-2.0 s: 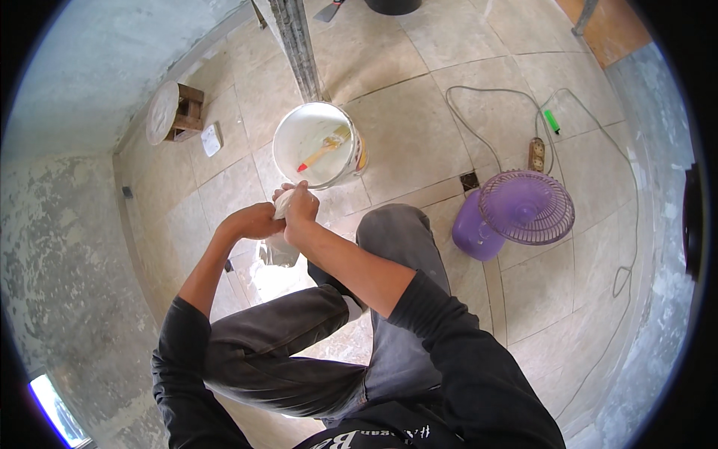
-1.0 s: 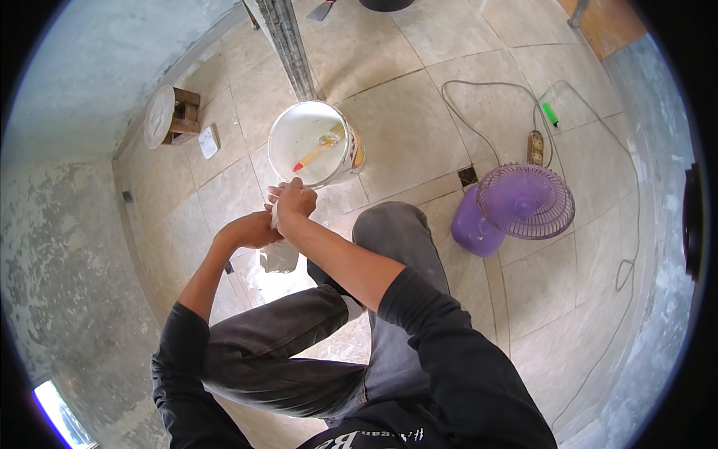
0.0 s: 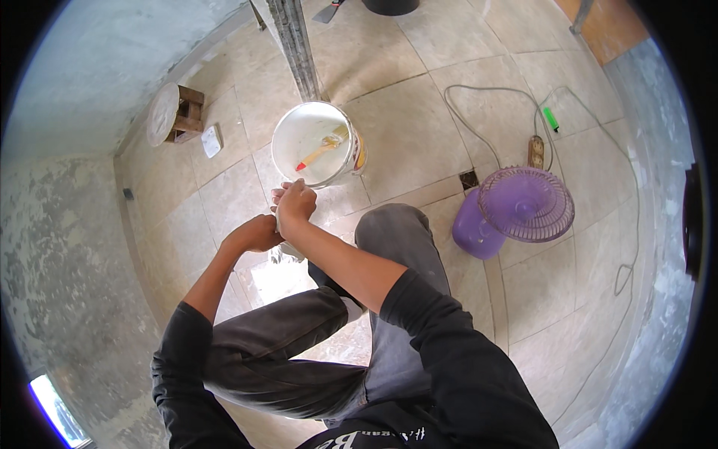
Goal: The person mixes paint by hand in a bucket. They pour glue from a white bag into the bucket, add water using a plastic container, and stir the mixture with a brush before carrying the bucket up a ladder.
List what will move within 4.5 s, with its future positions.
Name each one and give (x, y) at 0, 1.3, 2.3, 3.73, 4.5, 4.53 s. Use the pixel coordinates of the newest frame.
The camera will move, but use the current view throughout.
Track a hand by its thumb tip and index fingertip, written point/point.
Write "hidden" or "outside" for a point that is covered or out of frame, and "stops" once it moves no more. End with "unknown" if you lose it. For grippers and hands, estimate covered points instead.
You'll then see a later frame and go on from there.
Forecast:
white plastic bag of glue: (288, 244) (298, 219) (305, 211) (313, 210) (308, 208) (308, 208)
left hand: (283, 237)/(276, 236) (254, 159)/(258, 154) (260, 111)/(261, 106) (317, 218)/(314, 212) (292, 160)/(291, 159) (295, 160)/(293, 158)
right hand: (300, 177)/(281, 187) (293, 207)/(299, 208) (321, 230)/(335, 218) (380, 139)/(377, 142) (400, 96)/(401, 100) (403, 84)/(403, 88)

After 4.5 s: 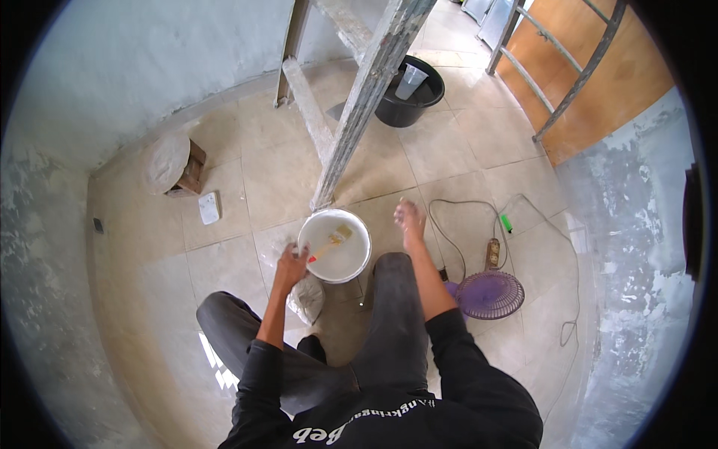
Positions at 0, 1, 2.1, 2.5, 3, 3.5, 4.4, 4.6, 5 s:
white paint bucket: (334, 246) (367, 221) (378, 216) (382, 214) (381, 213) (382, 210) (378, 188) stops
wooden paintbrush with red tip: (331, 242) (358, 222) (367, 218) (369, 215) (369, 215) (369, 214) (366, 190) stops
black plastic tub: (407, 91) (406, 87) (413, 118) stops
clear plastic cup: (411, 82) (411, 82) (411, 82) (411, 82) (410, 119) (411, 125) (407, 145) (405, 152) (401, 156)
left hand: (299, 251)/(294, 247) (343, 242)/(331, 235) (357, 239)/(345, 232) (362, 235)/(352, 232) (363, 238)/(351, 230) (365, 232)/(351, 221) (361, 210)/(346, 192) (362, 211)/(346, 193) (361, 211)/(348, 197)
right hand: (399, 198)/(397, 200) (407, 116)/(409, 109) (404, 153)/(412, 151) (424, 119)/(428, 121) (426, 118)/(430, 123) (427, 128)/(428, 126) (429, 143)/(431, 144) (428, 150)/(431, 150) (422, 158)/(426, 159)

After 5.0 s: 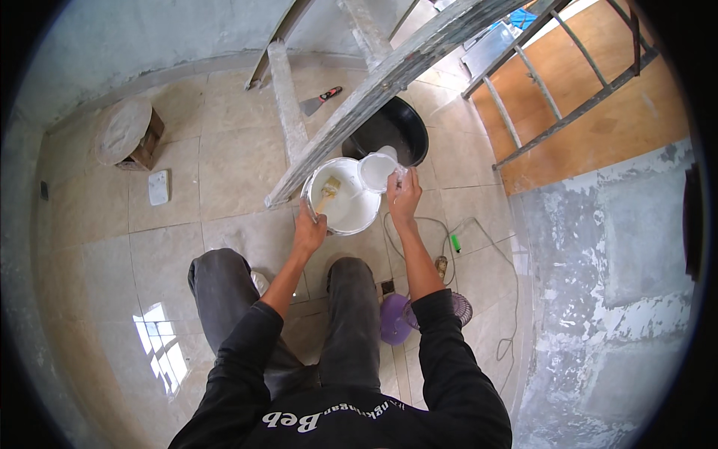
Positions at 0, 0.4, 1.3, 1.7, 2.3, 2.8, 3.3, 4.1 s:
white paint bucket: (342, 196) (341, 198) (339, 208) (340, 214) (348, 233) (341, 236) (351, 237) (332, 229)
wooden paintbrush with red tip: (326, 195) (325, 195) (325, 206) (328, 207) (339, 226) (340, 246) (342, 245) (325, 231)
clear plastic cup: (379, 169) (378, 170) (389, 148) (398, 133) stops
left hand: (323, 215)/(311, 199) (319, 219)/(303, 197) (316, 226)/(301, 205) (316, 231)/(304, 207) (321, 248)/(312, 226) (315, 249)/(304, 222) (322, 250)/(316, 224) (307, 249)/(297, 221)
right hand: (395, 173)/(399, 175) (396, 175)/(399, 173) (401, 154)/(402, 155) (378, 193)/(381, 190) (335, 235)/(330, 226) (340, 247)/(343, 244) (344, 245)/(344, 244) (329, 230)/(333, 227)

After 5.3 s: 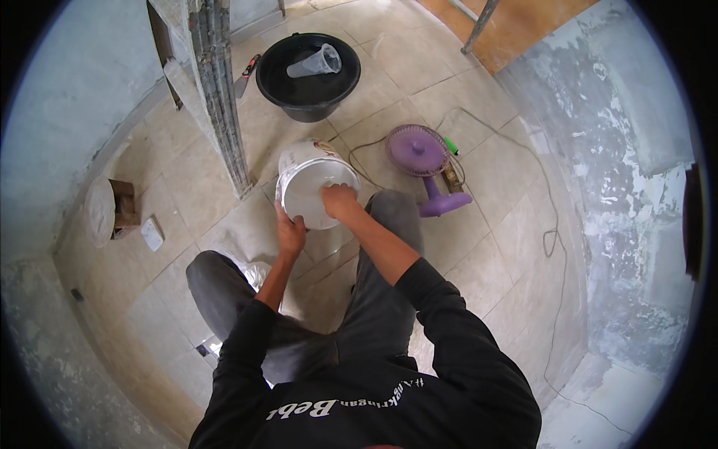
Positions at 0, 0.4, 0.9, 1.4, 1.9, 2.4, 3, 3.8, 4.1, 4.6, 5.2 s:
white paint bucket: (317, 189) (312, 186) (314, 183) (318, 179) (322, 178) (322, 180) (321, 189) (322, 183) (328, 180) (328, 181) (333, 182)
wooden paintbrush with red tip: (328, 190) (321, 192) (316, 174) (321, 165) (320, 180) (313, 187) (324, 178) (315, 170) (330, 190) (340, 175) (342, 168)
left hand: (298, 217)/(278, 197) (297, 215)/(274, 193) (300, 214)/(277, 196) (305, 211)/(285, 190) (307, 207)/(290, 181) (300, 207)/(282, 185) (293, 205)/(286, 188) (296, 204)/(289, 190) (300, 203)/(293, 189) stops
right hand: (330, 206)/(329, 199) (327, 191)/(329, 187) (317, 184)/(320, 177) (326, 180)/(328, 172) (321, 182)/(325, 179) (319, 191)/(320, 184) (325, 187)/(327, 183) (320, 186)/(320, 174) (328, 198)/(334, 193) (329, 189)/(336, 182) (331, 181)/(337, 172)

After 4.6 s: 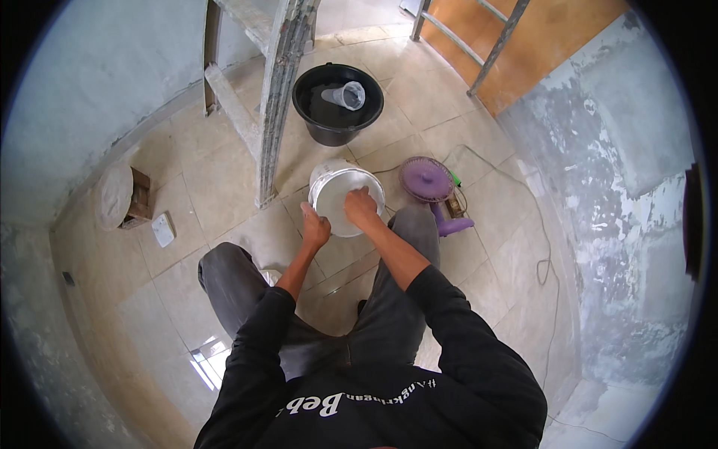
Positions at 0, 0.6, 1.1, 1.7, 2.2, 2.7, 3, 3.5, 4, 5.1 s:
white paint bucket: (347, 199) (351, 201) (342, 197) (349, 195) (350, 194) (352, 193) (347, 192) (349, 195) (342, 189) (356, 173)
wooden paintbrush with red tip: (358, 194) (360, 189) (341, 182) (345, 186) (348, 197) (346, 209) (344, 191) (360, 185) (348, 195) (352, 172)
left hand: (320, 218)/(313, 206) (320, 221)/(316, 204) (321, 219)/(308, 198) (326, 218)/(317, 190) (328, 215)/(315, 191) (329, 216)/(316, 192) (323, 215)/(307, 194) (325, 216)/(312, 194) (321, 206)/(309, 185) (328, 177)/(322, 165)
right hand: (347, 206)/(354, 201) (349, 199)/(355, 193) (341, 191)/(345, 185) (339, 193)/(343, 189) (343, 197)/(348, 198) (343, 210)/(349, 207) (339, 199)/(345, 195) (352, 196)/(361, 185) (347, 209)/(352, 201) (356, 174)/(355, 173)

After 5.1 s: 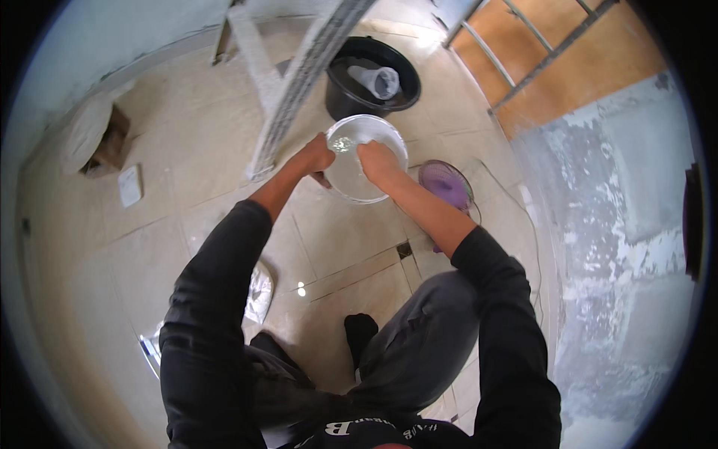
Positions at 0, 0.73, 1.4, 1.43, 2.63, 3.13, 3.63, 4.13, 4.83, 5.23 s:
white paint bucket: (365, 158) (342, 161) (323, 161) (322, 161) (332, 151) (336, 161) (346, 159) stops
wooden paintbrush with red tip: (361, 156) (345, 164) (307, 165) (304, 162) (329, 165) (325, 171) (336, 168) (334, 130) (331, 132) (336, 153)
left hand: (333, 156)/(326, 144) (306, 160)/(308, 139) (290, 170)/(289, 146) (287, 171)/(287, 147) (295, 157)/(292, 133) (297, 164)/(294, 136) (309, 164)/(301, 138) (306, 164)/(300, 136) stops
right hand: (366, 159)/(364, 158) (352, 168)/(350, 168) (318, 169)/(314, 170) (319, 166)/(313, 165) (341, 161)/(340, 156) (338, 172)/(333, 167) (339, 166)/(338, 164) (340, 142)/(339, 140) (338, 147)/(334, 142) (337, 158)/(336, 157)

